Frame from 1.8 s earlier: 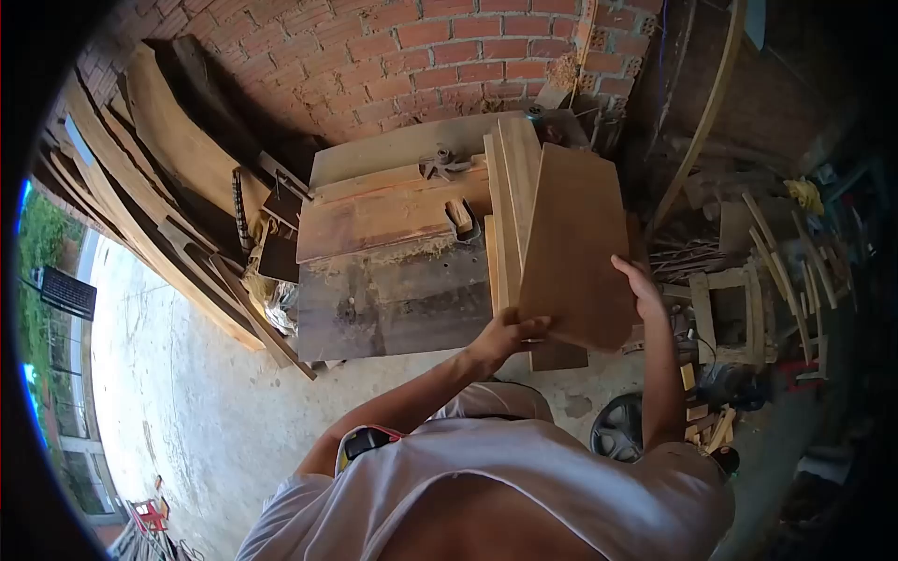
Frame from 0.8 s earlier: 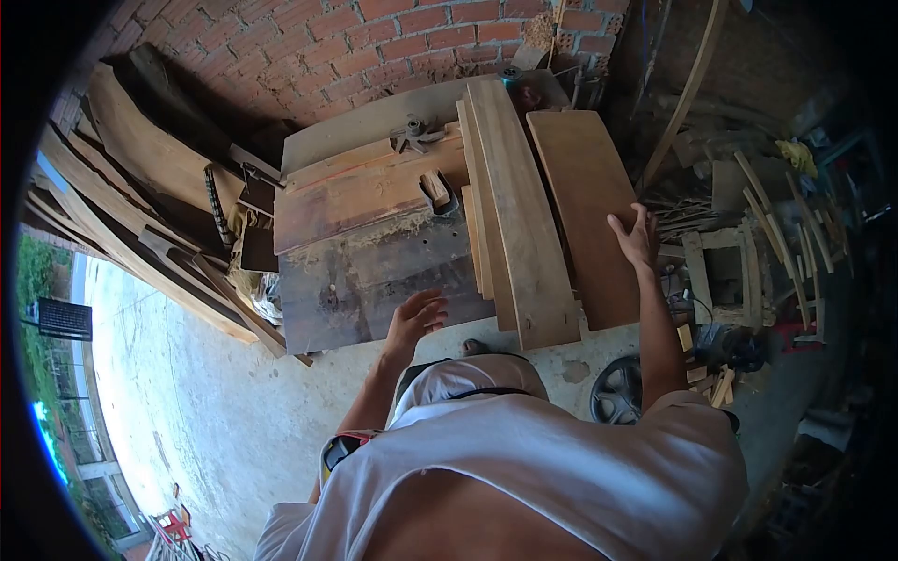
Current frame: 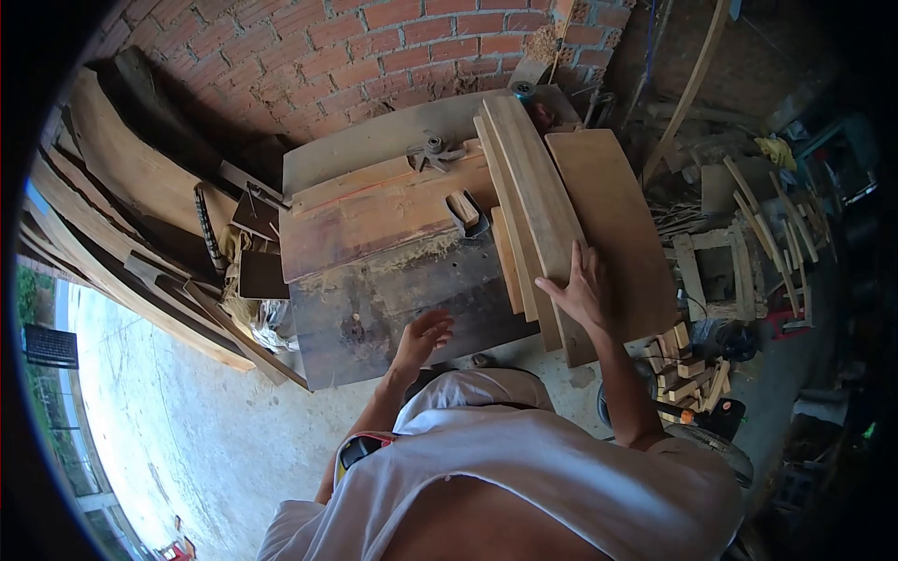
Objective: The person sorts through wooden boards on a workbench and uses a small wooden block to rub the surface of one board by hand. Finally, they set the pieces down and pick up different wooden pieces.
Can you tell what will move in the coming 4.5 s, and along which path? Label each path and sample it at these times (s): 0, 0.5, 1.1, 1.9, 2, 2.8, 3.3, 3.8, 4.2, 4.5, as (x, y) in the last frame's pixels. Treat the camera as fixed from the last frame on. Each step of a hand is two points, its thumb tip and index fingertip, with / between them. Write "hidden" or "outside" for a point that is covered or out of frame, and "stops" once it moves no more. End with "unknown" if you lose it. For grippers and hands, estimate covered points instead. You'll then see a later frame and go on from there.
long pale wooden plank: (550, 224) (524, 218) (407, 323) (392, 338) (392, 344) (378, 333) (372, 316) (373, 297) (373, 285) (373, 280)
left hand: (444, 323)/(447, 313) (397, 320)/(405, 311) (401, 334)/(411, 329) (387, 334)/(388, 337) (389, 342)/(388, 342) (382, 332)/(349, 315) (407, 322)/(379, 290) (401, 304)/(375, 275) stops
right hand: (544, 279)/(578, 242) (522, 280)/(549, 254) (445, 401)/(451, 369) (456, 416)/(469, 413) (456, 424)/(468, 423) (419, 414)/(433, 416) (431, 400)/(444, 394) (569, 133)/(573, 132) (571, 129)/(578, 138) (575, 132)/(580, 139)

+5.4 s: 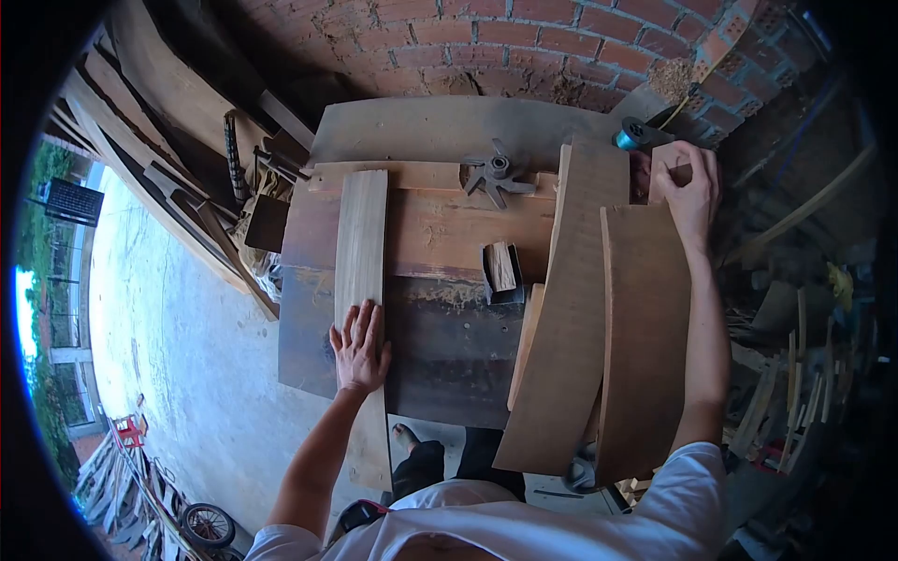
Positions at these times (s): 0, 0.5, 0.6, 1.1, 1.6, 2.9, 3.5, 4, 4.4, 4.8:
long pale wooden plank: (359, 325) (347, 352) (339, 372) (289, 404) (289, 404) (386, 330) stops
small reddish wooden block: (668, 180) (567, 240) (491, 312) (326, 406) (301, 456) (348, 394) (344, 263) (344, 403) (346, 250) (343, 311)
left hand: (387, 347)/(375, 306) (391, 346)/(374, 310) (377, 348)/(365, 314) (279, 444)/(309, 425) (266, 466)/(306, 466) (341, 450)/(346, 435) (316, 291)/(309, 263) (333, 400)/(317, 370) (333, 245)/(322, 221) (333, 310)/(320, 279)
right hand: (661, 163)/(674, 146) (656, 261)/(655, 245) (566, 339)/(575, 314) (334, 379)/(342, 364) (303, 472)/(277, 431) (331, 415)/(336, 386) (332, 281)/(342, 243) (335, 436)/(330, 407) (325, 293)/(327, 249) (327, 356)/(326, 315)

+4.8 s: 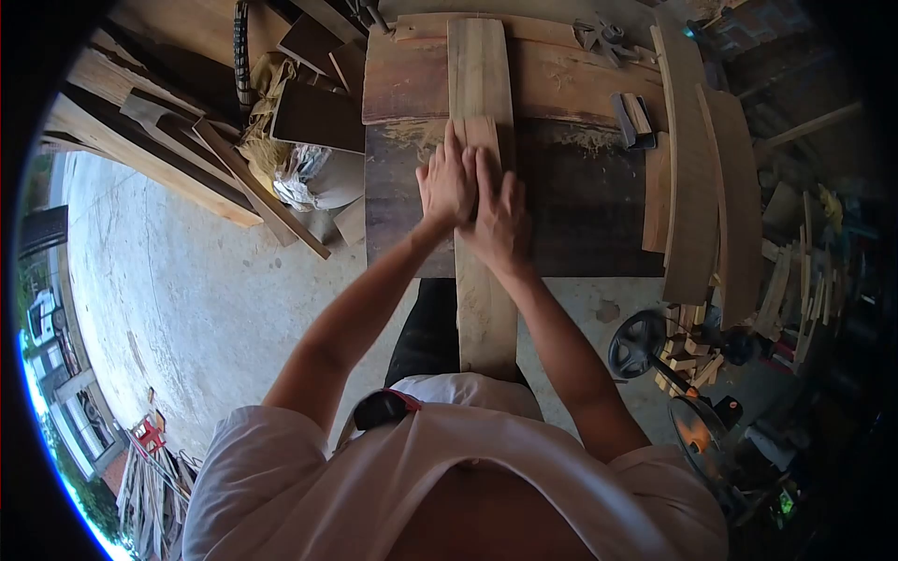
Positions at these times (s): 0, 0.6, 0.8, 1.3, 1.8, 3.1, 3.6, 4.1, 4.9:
small reddish wooden block: (478, 157) (494, 80) (491, 40) (499, 272) (495, 37) (480, 166) (463, 154) (476, 170) (481, 86)
left hand: (473, 152)/(443, 123) (489, 77)/(462, 56) (486, 31)/(458, 17) (496, 276)/(467, 238) (489, 24)/(469, 17) (475, 165)/(445, 132) (458, 158)/(425, 129) (469, 169)/(441, 137) (477, 79)/(455, 60)
right hand: (466, 213)/(483, 150) (480, 126)/(500, 69) (475, 79)/(495, 29) (487, 325)/(506, 270) (478, 67)/(497, 22) (468, 218)/(483, 160) (461, 209)/(465, 143) (465, 220)/(477, 162) (470, 122)/(486, 70)

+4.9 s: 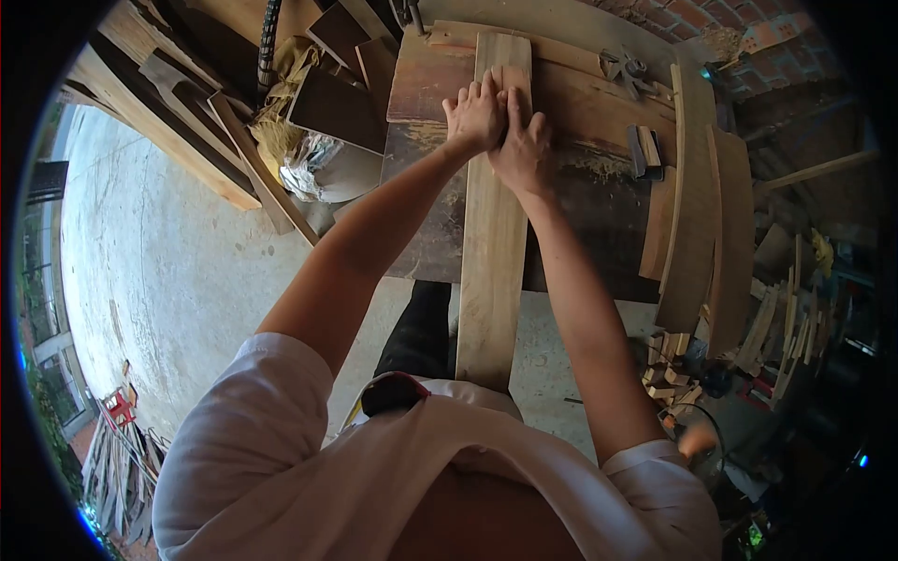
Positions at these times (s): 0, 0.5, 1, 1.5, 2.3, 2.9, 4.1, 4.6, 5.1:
small reddish wooden block: (509, 101) (497, 265) (529, 93) (508, 247) (489, 285) (495, 47) (512, 175) (525, 106) (525, 199)
left hand: (506, 94)/(486, 72) (491, 273)/(466, 233) (523, 85)/(503, 63) (501, 252)/(480, 212) (484, 293)/(457, 253) (490, 40)/(468, 24) (508, 184)/(486, 137) (519, 104)/(498, 70) (519, 204)/(497, 161)
right hand: (494, 134)/(518, 87) (485, 312)/(502, 260) (506, 126)/(532, 77) (490, 292)/(514, 238) (474, 328)/(492, 282) (482, 78)/(496, 36) (496, 225)/(523, 165) (505, 142)/(529, 94) (503, 244)/(532, 190)

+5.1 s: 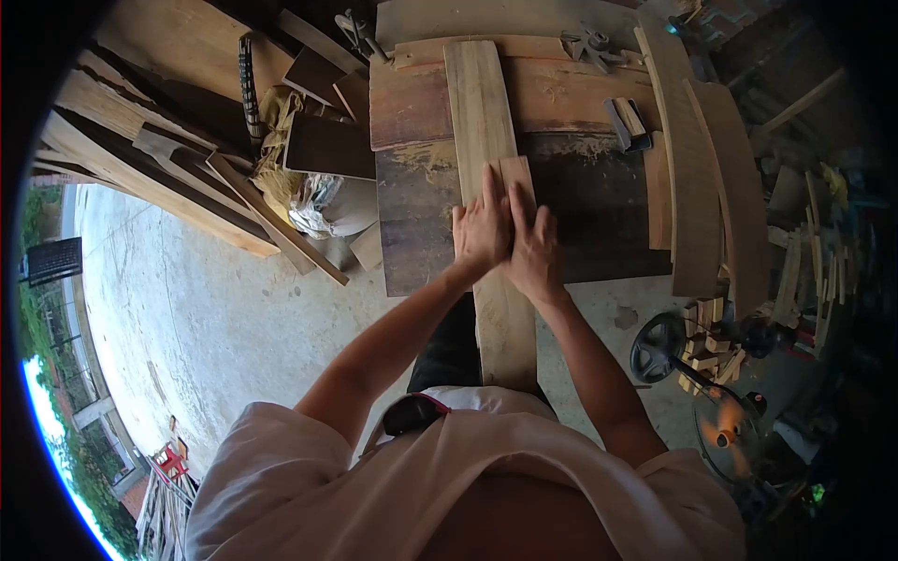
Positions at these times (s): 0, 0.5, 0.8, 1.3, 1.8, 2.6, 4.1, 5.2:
long pale wooden plank: (497, 213) (492, 217) (503, 221) (503, 262) (507, 241) (490, 236) (484, 227) (484, 227)
small reddish wooden block: (515, 196) (617, 231) (620, 235) (620, 235) (620, 235) (620, 235) (477, 193) (459, 90)
left hand: (510, 203)/(480, 166) (478, 329)/(455, 307) (506, 324)/(506, 323) (533, 369)/(553, 375) (481, 305)/(499, 301) (481, 310)/(481, 310) (466, 210)/(442, 178) (447, 102)/(431, 72)
right hand: (502, 245)/(517, 187) (598, 252)/(632, 222) (547, 331)/(544, 303) (523, 362)/(514, 342) (533, 333)/(529, 316) (513, 327)/(520, 317) (467, 247)/(470, 182) (440, 135)/(451, 78)

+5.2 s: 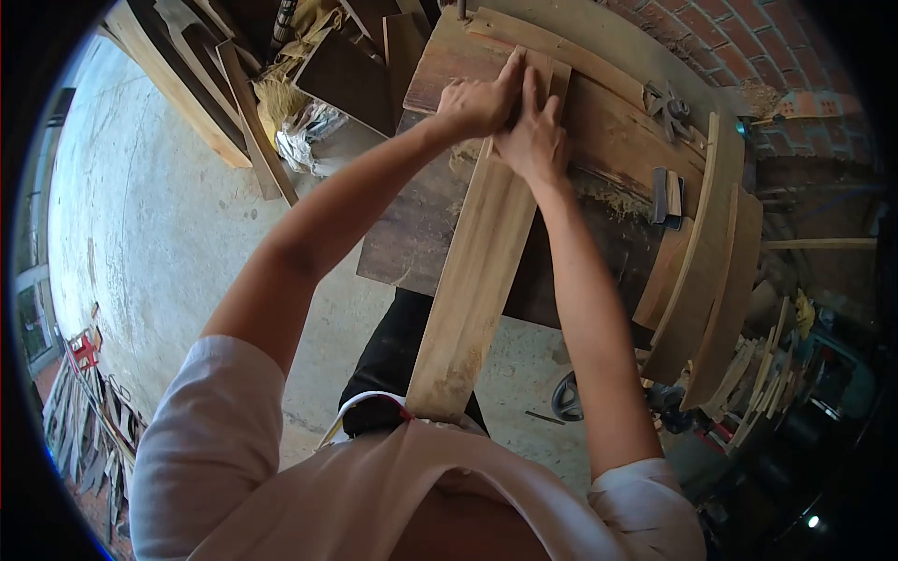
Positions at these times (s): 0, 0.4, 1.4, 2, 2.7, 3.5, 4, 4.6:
small reddish wooden block: (529, 87) (514, 175) (525, 236) (553, 84) (479, 242) (456, 316) (540, 52) (515, 212)
left hand: (515, 95)/(512, 55) (492, 194)/(496, 138) (504, 267)/(514, 215) (546, 94)/(550, 52) (469, 279)/(455, 217) (447, 342)/(435, 288) (535, 51)/(529, 18) (498, 252)/(499, 192)
right hand: (490, 126)/(532, 72) (472, 230)/(518, 166) (478, 292)/(535, 233) (522, 119)/(565, 76) (458, 302)/(483, 235) (439, 366)/(464, 305) (509, 78)/(553, 31) (482, 268)/(524, 203)

